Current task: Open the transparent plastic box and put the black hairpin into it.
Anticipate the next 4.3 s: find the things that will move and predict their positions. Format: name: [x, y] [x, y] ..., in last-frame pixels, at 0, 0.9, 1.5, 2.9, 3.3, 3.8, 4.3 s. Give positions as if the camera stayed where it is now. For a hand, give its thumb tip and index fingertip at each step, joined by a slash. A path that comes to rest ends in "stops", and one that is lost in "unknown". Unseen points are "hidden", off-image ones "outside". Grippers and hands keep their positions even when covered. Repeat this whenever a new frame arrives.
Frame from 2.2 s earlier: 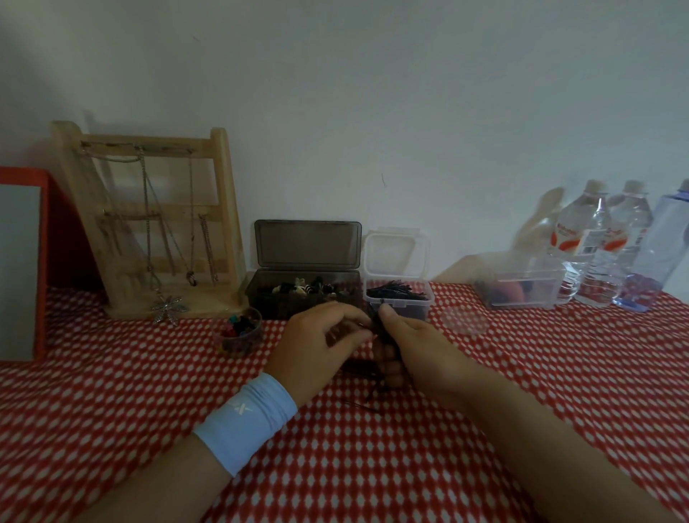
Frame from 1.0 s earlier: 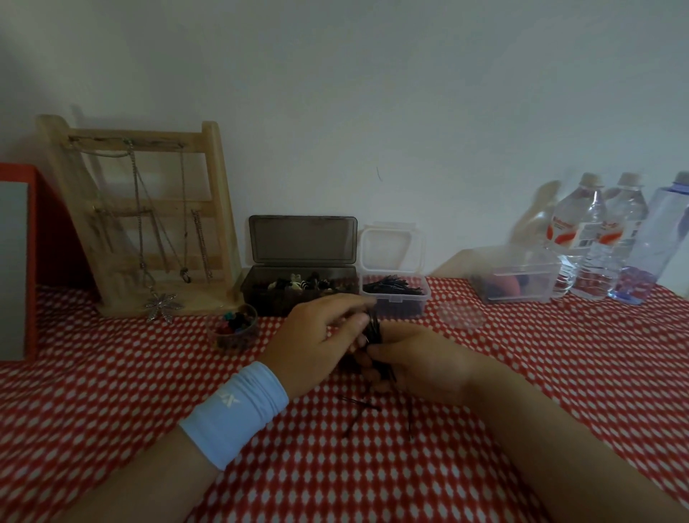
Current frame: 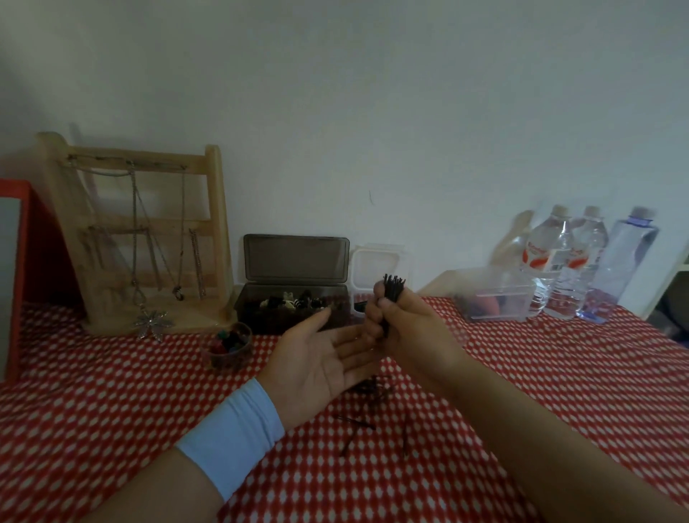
bunch of black hairpins: [391, 301] [390, 266] [389, 303] hidden hidden hidden hidden
bunch of black hairpins: [366, 388] [366, 388] [366, 388] [359, 382] [359, 386] [352, 387] [350, 386]
left hand: [335, 309]/[377, 331] [335, 304]/[349, 303] [375, 301]/[374, 279] [376, 392]/[371, 374] [362, 398]/[369, 375] [341, 390]/[349, 372] [354, 382]/[362, 376]
right hand: [375, 302]/[372, 298] [394, 273]/[384, 278] [396, 284]/[383, 270] [402, 407]/[364, 366] [379, 407]/[363, 375] [362, 387]/[363, 378] [368, 401]/[367, 394]

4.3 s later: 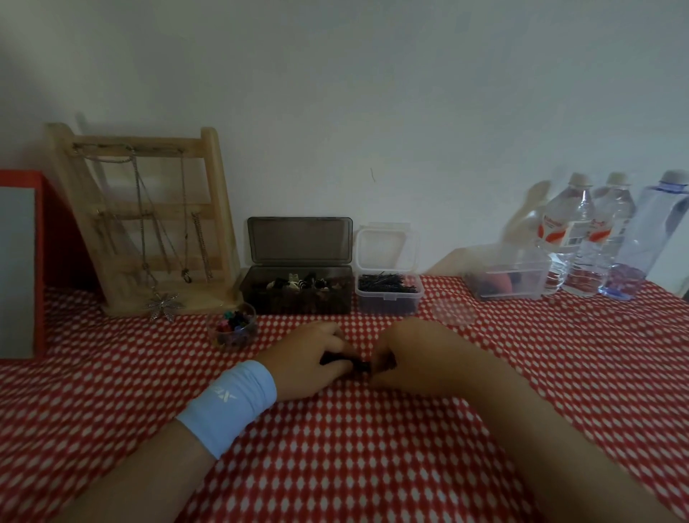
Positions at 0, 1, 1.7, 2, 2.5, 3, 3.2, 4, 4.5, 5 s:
bunch of black hairpins: [349, 362] [354, 366] [357, 360] [353, 362] [356, 359] [372, 286] [385, 257] [372, 262] [401, 261] [401, 261]
left hand: [354, 359]/[364, 355] [329, 366]/[340, 349] [355, 363]/[355, 362] [352, 362]/[354, 359] [352, 355]/[353, 344] [364, 295]/[363, 296] [372, 264]/[377, 252] [363, 274]/[377, 274] [362, 247]/[374, 239] [399, 296]/[402, 255]
right hand: [367, 378]/[367, 372] [383, 357]/[369, 351] [355, 379]/[352, 365] [362, 357]/[352, 349] [374, 348]/[368, 334] [380, 298]/[370, 299] [395, 264]/[387, 268] [369, 314]/[366, 309] [398, 267]/[392, 268] [414, 271]/[400, 274]

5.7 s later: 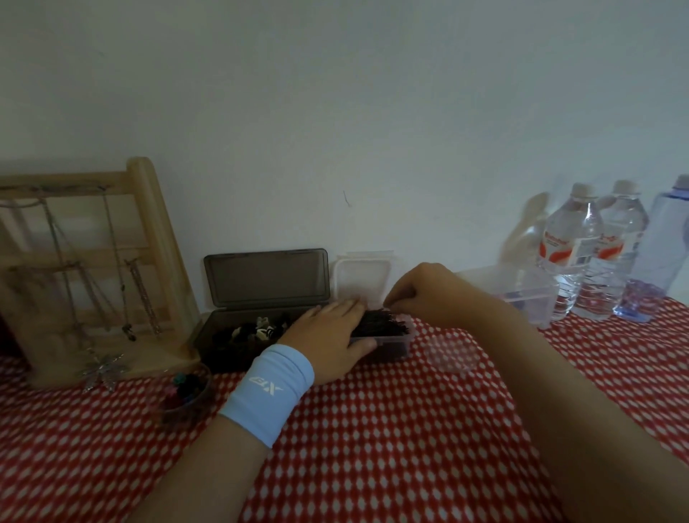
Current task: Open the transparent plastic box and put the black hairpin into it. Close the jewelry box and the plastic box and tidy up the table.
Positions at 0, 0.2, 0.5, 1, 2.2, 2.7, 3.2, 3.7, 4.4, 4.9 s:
small clear hinged plastic box: [374, 338] [374, 338] [373, 336] [369, 334] [335, 350] [335, 350] [354, 333] [356, 319] [367, 316] [367, 316]
small round cup of colorful clips: [184, 396] [184, 396] [184, 396] [184, 396] [184, 396] [184, 396] hidden hidden [201, 389] [354, 366]
round clear plastic lid: [452, 355] [452, 355] [452, 355] [452, 355] [452, 355] [452, 355] [452, 355] [452, 355] [452, 355] [427, 343]
left hand: [375, 336]/[367, 293] [346, 286]/[345, 254] [327, 268]/[340, 242] [367, 344]/[363, 318] [247, 284]/[252, 245] [228, 345]/[256, 312] [283, 345]/[304, 310] [282, 340]/[303, 303] [208, 403]/[198, 350] [369, 395]/[361, 329]
right hand: [394, 304]/[382, 305] [405, 271]/[398, 248] [404, 265]/[377, 259] [371, 350]/[368, 315] [305, 269]/[296, 273] [294, 342]/[292, 322] [367, 352]/[348, 306] [361, 331]/[341, 295] [224, 404]/[209, 403] [387, 344]/[375, 338]

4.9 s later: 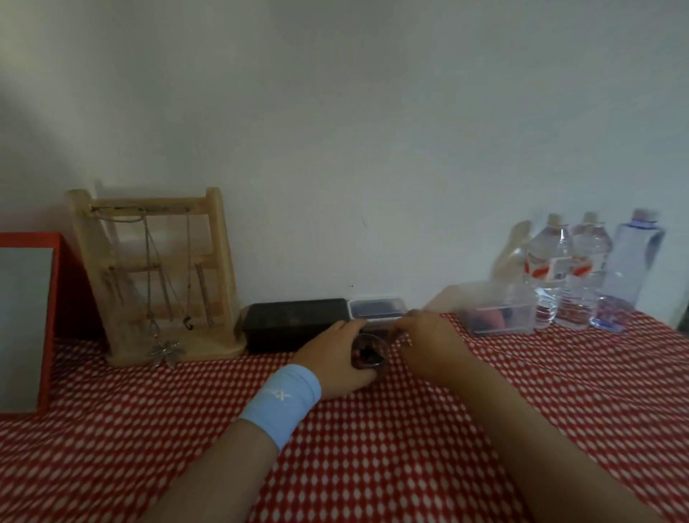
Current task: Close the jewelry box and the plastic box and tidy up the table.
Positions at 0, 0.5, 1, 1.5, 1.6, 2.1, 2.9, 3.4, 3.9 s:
small round cup of colorful clips: [369, 354] [379, 364] [379, 364] [379, 364] [379, 364] [378, 364] [377, 364] [383, 361] [436, 331]
round clear plastic lid: [427, 337] [405, 323] [372, 333] [379, 341] [380, 349] [378, 352] [377, 355] [383, 354] [437, 322]
left hand: [382, 372]/[375, 323] [366, 343]/[369, 323] [353, 315]/[366, 315] [350, 322]/[361, 320] [351, 330]/[360, 323] [362, 342]/[366, 340] [364, 350]/[369, 337] [370, 352]/[377, 338] [383, 336]/[384, 307]
right hand: [395, 337]/[386, 333] [394, 325]/[402, 302] [385, 316]/[374, 296] [369, 350]/[385, 320] [370, 356]/[383, 332] [387, 345]/[379, 330] [367, 373]/[369, 328] [372, 378]/[373, 327] [429, 330]/[436, 318]

